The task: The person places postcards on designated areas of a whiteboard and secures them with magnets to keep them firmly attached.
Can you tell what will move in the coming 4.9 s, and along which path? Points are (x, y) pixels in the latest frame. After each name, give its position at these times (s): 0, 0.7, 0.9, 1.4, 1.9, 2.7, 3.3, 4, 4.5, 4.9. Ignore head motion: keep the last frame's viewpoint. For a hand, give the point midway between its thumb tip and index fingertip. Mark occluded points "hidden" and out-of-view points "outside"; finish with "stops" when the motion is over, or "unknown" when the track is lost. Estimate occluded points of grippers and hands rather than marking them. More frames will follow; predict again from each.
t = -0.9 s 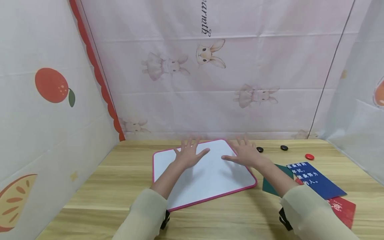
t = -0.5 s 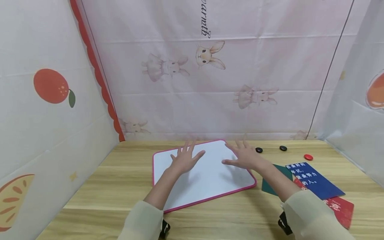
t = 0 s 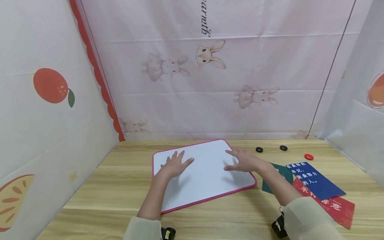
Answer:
left hand: (186, 155) (169, 176) (168, 179) stops
right hand: (223, 159) (228, 170) (229, 174) (230, 176) (231, 179) (232, 176) (232, 179) (233, 181) (231, 176) (231, 178)

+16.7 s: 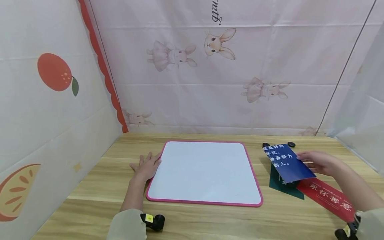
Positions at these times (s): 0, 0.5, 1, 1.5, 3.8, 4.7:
blue postcard: (288, 163) (279, 160) (271, 159) (265, 157) (239, 158) (234, 162)
right hand: (294, 156) (285, 154) (278, 152) (271, 152) (247, 153) (241, 156)

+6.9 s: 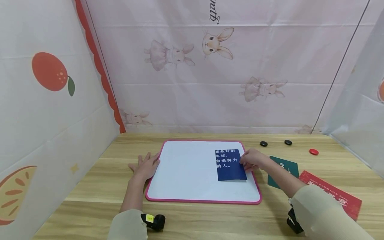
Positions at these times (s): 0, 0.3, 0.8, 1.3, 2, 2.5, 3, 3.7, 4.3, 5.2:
right hand: (237, 162) (237, 162) (237, 161) (237, 161) (237, 161) (242, 156) (261, 143) stops

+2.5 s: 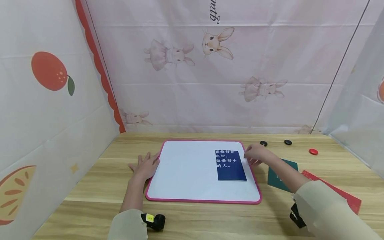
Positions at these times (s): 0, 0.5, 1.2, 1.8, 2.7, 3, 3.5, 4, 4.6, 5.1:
black round magnet: (263, 143) (263, 143) (263, 143) (263, 143) (261, 143) (261, 143) (260, 142) (259, 141) (257, 142) (254, 143)
right hand: (242, 156) (261, 143) (262, 142) (261, 144) (260, 144) (260, 144) (259, 144) (257, 143) (255, 143) (252, 145)

